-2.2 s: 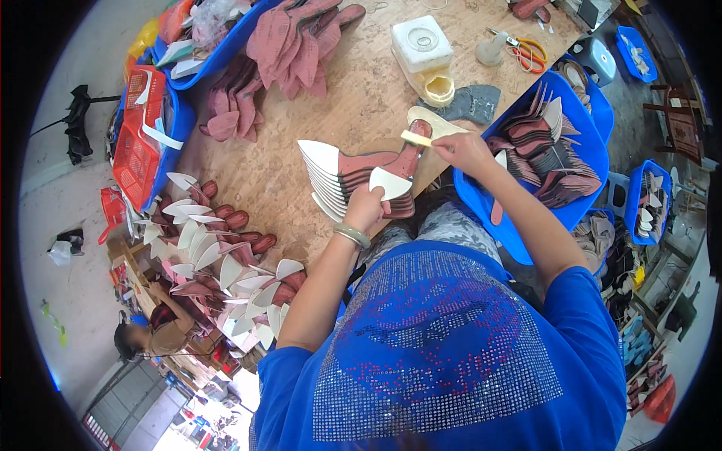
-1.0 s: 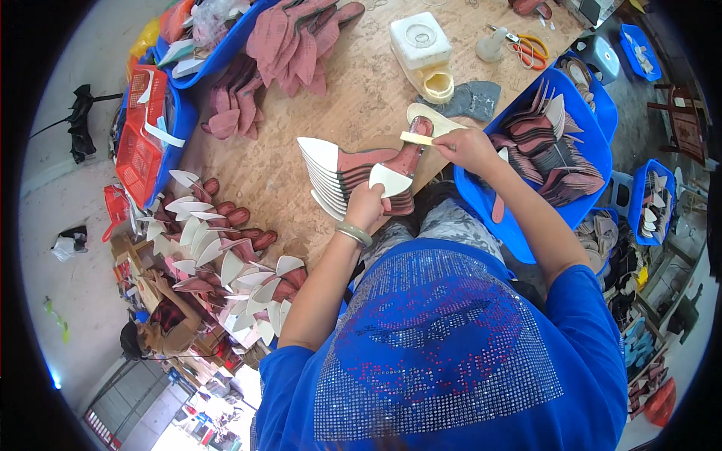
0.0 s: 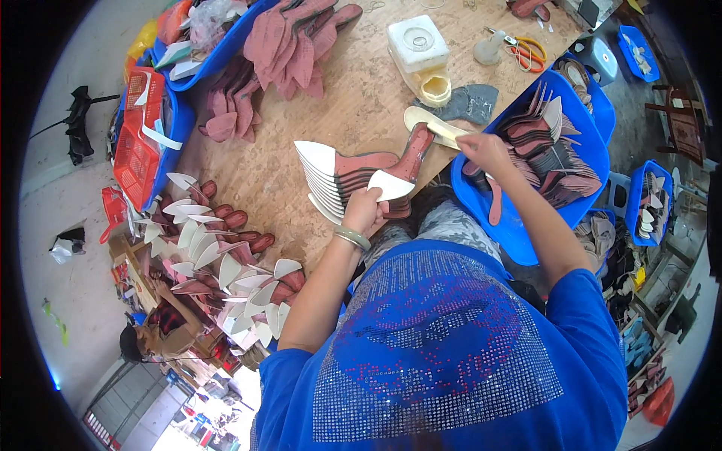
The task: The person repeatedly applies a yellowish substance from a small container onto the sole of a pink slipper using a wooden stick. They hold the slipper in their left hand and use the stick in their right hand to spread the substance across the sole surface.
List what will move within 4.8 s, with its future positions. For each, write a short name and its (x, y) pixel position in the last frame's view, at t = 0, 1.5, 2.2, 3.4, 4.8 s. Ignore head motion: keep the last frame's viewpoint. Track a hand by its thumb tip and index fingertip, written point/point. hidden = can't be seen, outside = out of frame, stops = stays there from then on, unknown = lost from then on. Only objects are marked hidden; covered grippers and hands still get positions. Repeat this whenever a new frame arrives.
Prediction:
wooden glue brush: (448, 134) (355, 181) (431, 121) (444, 92) (419, 143)
pink insole with white toe: (407, 165) (364, 159) (210, 123) (220, 112) (220, 112)
pink insole with white toe: (346, 162) (346, 162) (346, 162) (397, 167) (389, 168)
left hand: (381, 189)/(386, 195) (349, 193)/(358, 198) (237, 136)/(226, 128) (371, 179)/(381, 179) (370, 182)/(365, 170)
right hand: (462, 145)/(461, 140) (379, 172)/(374, 171) (464, 146)/(456, 139) (457, 98)/(463, 101) (437, 151)/(437, 147)

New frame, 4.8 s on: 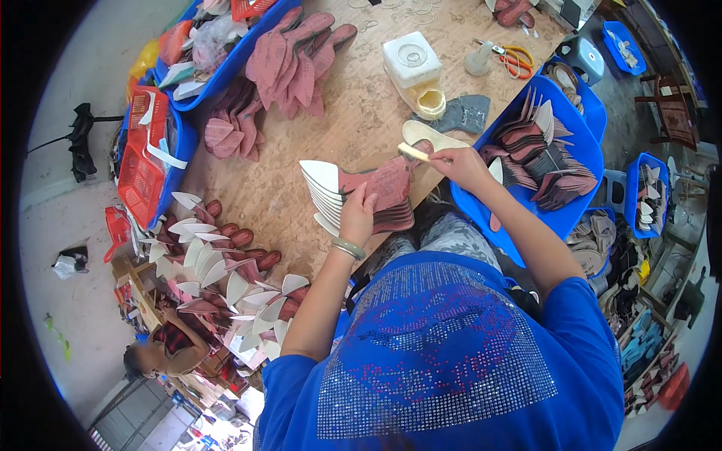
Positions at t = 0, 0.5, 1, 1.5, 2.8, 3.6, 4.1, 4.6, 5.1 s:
wooden glue brush: (419, 154) (426, 151) (425, 170) (444, 116) (426, 182) (411, 161) (408, 159) (434, 156) (434, 136)
left hand: (373, 195)/(368, 184) (373, 197)/(370, 188) (395, 200)/(388, 190) (378, 195)/(385, 208) (379, 202)/(387, 201) stops
right hand: (436, 161)/(436, 158) (443, 156)/(442, 152) (441, 186)/(439, 181) (459, 124)/(458, 122) (445, 191)/(443, 184) (430, 167)/(427, 162) (425, 165)/(425, 162) (452, 169)/(449, 164) (449, 145)/(447, 140)

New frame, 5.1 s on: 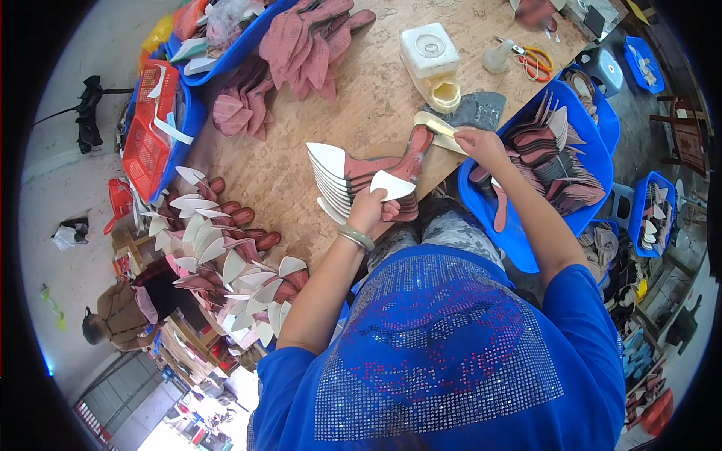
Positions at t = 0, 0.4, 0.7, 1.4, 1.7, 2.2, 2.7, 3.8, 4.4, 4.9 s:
wooden glue brush: (444, 130) (420, 193) (398, 173) (426, 135) (454, 142) (440, 151) (413, 142) (464, 119) (450, 98) (461, 145)
pink insole with white toe: (407, 167) (405, 169) (407, 166) (409, 168) (412, 174) (411, 175) (400, 168) (235, 108) stops
pink insole with white toe: (355, 165) (355, 165) (355, 165) (355, 165) (355, 165) (355, 165) (355, 165) (355, 165) (386, 176) (403, 172)
left hand: (385, 190)/(393, 191) (386, 193)/(394, 193) (387, 194)/(395, 192) (388, 195)/(396, 194) (389, 198)/(397, 199) (390, 199)/(397, 198) (376, 197)/(383, 195) (330, 182)/(342, 155) (365, 183)/(366, 183) (392, 186)/(401, 186)
right hand: (459, 140)/(457, 135) (441, 197)/(438, 196) (420, 176)/(418, 171) (442, 143)/(441, 139) (467, 153)/(466, 149) (461, 162)/(460, 158) (440, 149)/(436, 146) (487, 142)/(487, 137) (462, 107)/(464, 104) (482, 161)/(477, 156)

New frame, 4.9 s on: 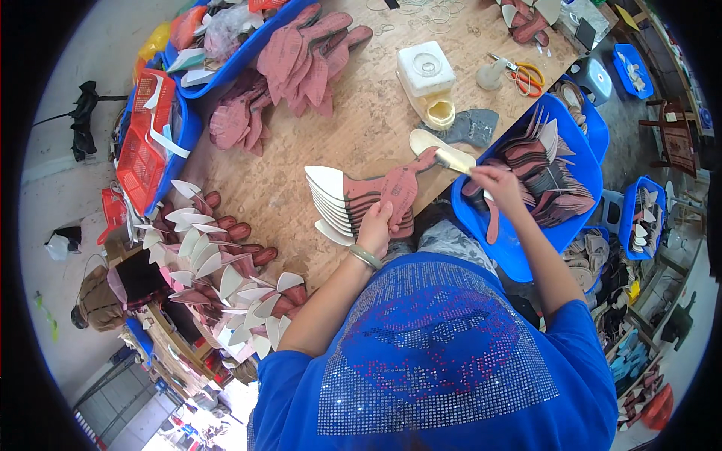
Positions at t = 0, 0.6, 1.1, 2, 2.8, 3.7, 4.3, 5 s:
wooden glue brush: (456, 161) (454, 161) (416, 172) (431, 177) (444, 113) (439, 180) (432, 145) (410, 173)
pink insole with white toe: (399, 188) (399, 188) (398, 188) (402, 185) (410, 177) stops
left hand: (389, 202)/(398, 202) (387, 201)/(393, 200) (385, 198)/(382, 190) (407, 200)/(401, 186) (388, 197)/(394, 208) stops
right hand: (476, 177)/(472, 172) (466, 167)/(465, 164) (439, 183)/(435, 177) (448, 195)/(444, 189) (456, 118)/(460, 120) (457, 190)/(455, 184) (449, 153)/(446, 151) (428, 181)/(425, 177)

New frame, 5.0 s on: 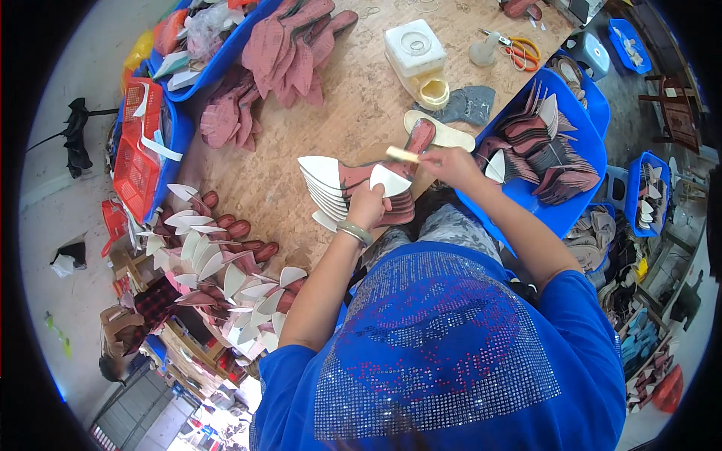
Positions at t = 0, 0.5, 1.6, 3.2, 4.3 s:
wooden glue brush: (407, 156) (451, 139) (345, 181) (440, 94) (445, 141)
pink insole with white toe: (405, 163) (407, 170) (323, 157) (235, 107) (235, 107)
pink insole with white toe: (350, 174) (350, 174) (350, 174) (393, 170) (384, 174)
left hand: (383, 185)/(388, 191) (383, 188)/(389, 193) (316, 188)/(325, 188) (373, 180)/(379, 180) (373, 187)/(379, 185)
right hand: (427, 164)/(424, 159) (466, 153)/(464, 147) (371, 176)/(365, 174) (453, 99)/(455, 97) (459, 151)/(459, 147)

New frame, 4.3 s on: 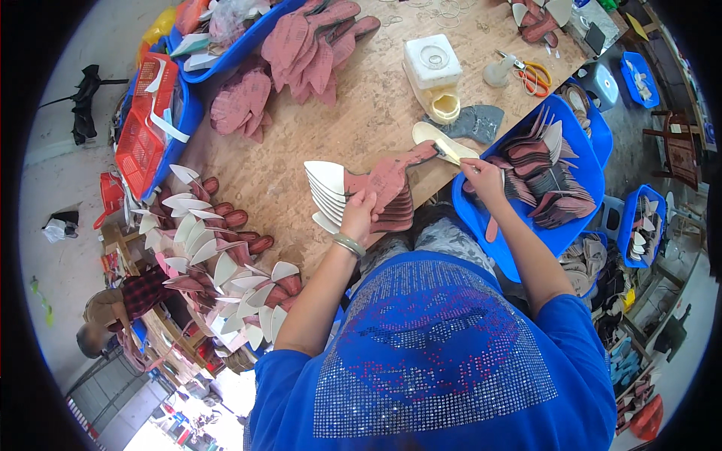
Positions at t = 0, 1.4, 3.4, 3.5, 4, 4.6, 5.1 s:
wooden glue brush: (450, 154) (434, 169) (438, 189) (435, 194) (450, 148) (414, 174) (427, 152)
pink insole with white toe: (388, 180) (394, 178) (408, 175) stops
left hand: (375, 192)/(381, 190) (381, 189)/(385, 186) (386, 195)/(391, 200) stops
right hand: (463, 166)/(463, 162) (447, 185)/(447, 178) (462, 197)/(458, 190) (459, 200)/(456, 194) (464, 156)/(464, 153) (434, 180)/(431, 174) (445, 161)/(444, 157)

